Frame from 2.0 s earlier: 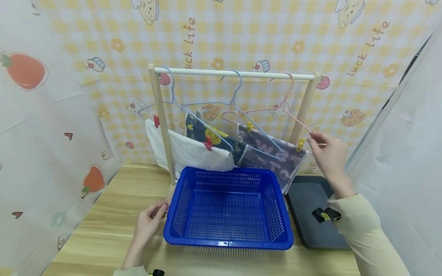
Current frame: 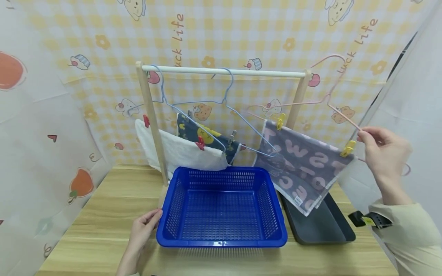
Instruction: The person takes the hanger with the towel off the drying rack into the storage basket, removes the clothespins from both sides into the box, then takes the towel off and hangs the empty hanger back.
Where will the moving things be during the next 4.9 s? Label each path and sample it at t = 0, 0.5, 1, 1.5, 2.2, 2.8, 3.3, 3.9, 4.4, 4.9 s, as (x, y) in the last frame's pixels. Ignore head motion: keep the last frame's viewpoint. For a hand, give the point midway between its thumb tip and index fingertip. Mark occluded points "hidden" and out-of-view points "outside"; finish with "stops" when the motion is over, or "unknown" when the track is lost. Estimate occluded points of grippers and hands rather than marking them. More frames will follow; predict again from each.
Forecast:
pink wire hanger: (327, 100) (368, 109) (379, 107) (328, 95) (259, 114) (232, 148) (229, 159) (234, 167) (242, 169) (235, 180)
gray towel with pink letters: (303, 165) (327, 178) (333, 183) (285, 179) (238, 182) (226, 206) (223, 214) (227, 220) (233, 222) (232, 224)
yellow clothespin: (348, 148) (386, 164) (401, 166) (351, 153) (289, 157) (266, 181) (263, 193) (268, 205) (276, 208) (272, 218)
yellow clothespin: (280, 122) (306, 130) (307, 135) (261, 130) (211, 147) (197, 180) (196, 195) (201, 205) (209, 205) (204, 218)
left hand: (159, 213) (159, 212) (159, 213) (159, 213) (157, 209) (152, 179) (158, 191) (165, 199) (172, 198) (169, 210)
right hand: (363, 130) (407, 143) (425, 142) (366, 127) (295, 136) (267, 163) (262, 174) (265, 187) (273, 189) (267, 199)

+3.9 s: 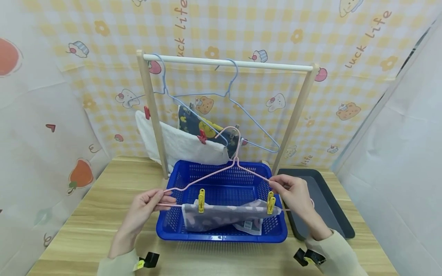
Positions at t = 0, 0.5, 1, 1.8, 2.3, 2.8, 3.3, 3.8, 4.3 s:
pink wire hanger: (236, 163) (245, 165) (237, 176) stops
yellow clothespin: (271, 202) (279, 205) (274, 215) (270, 209) (269, 203) (278, 190) (303, 191) (305, 194) (305, 208)
yellow clothespin: (202, 200) (210, 201) (205, 213) (205, 206) stops
left hand: (165, 194) (173, 193) (170, 205) (172, 200) stops
right hand: (268, 184) (275, 186) (269, 196) (266, 199) (267, 194) (277, 184) (301, 186) (303, 190) (303, 205)

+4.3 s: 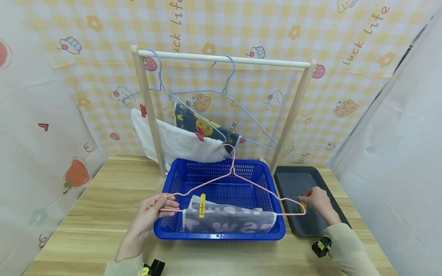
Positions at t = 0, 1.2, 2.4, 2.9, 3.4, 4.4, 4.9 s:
gray towel with pink letters: (229, 219) (228, 219) (228, 219) (227, 218) (223, 219) (220, 220) (219, 219)
yellow clothespin: (303, 206) (299, 214) hidden (297, 213) stops
right hand: (301, 203) (299, 203) (260, 183) (230, 190) (211, 195) (199, 200) (201, 195)

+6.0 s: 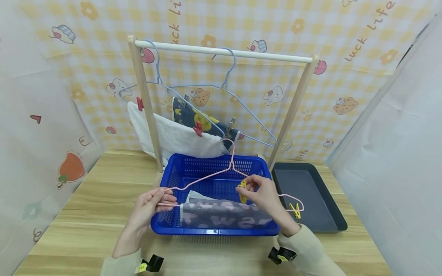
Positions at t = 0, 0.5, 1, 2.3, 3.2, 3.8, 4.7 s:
pink wire hanger: (231, 166) (231, 166) (231, 166) (232, 167) (233, 160) (232, 153) (229, 147)
gray towel with pink letters: (224, 214) (225, 214) (225, 214) (225, 214) (227, 210) (227, 205) (225, 199)
yellow clothespin: (243, 192) (276, 194) (297, 195) (307, 210) stops
left hand: (166, 192) (165, 191) (164, 192) (165, 191) (168, 184) (168, 177) (166, 171)
right hand: (239, 188) (272, 189) (293, 189) (305, 208) (302, 210) (299, 197) (265, 194)

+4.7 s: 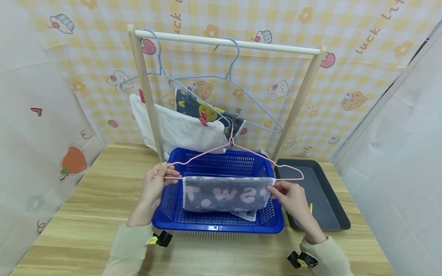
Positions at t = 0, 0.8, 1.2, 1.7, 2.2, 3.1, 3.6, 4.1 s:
right hand: (267, 191) (266, 210) (264, 196) (264, 208) (266, 187) (262, 186) (255, 196) (254, 199)

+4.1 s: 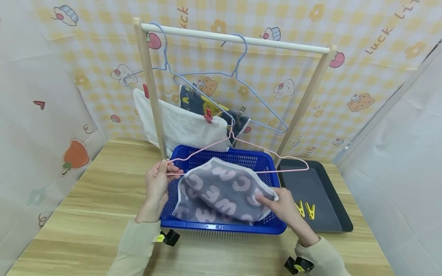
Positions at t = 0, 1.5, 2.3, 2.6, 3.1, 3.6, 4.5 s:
pink wire hanger: (231, 136) (235, 149) (245, 164) (248, 162) (274, 162) (296, 163) (334, 133)
gray towel with pink letters: (224, 193) (216, 205) stops
left hand: (165, 162) (162, 171) (172, 180) (175, 181) (159, 175) stops
right hand: (257, 199) (283, 172) (284, 195) (289, 196) (320, 200) (345, 203) (393, 178)

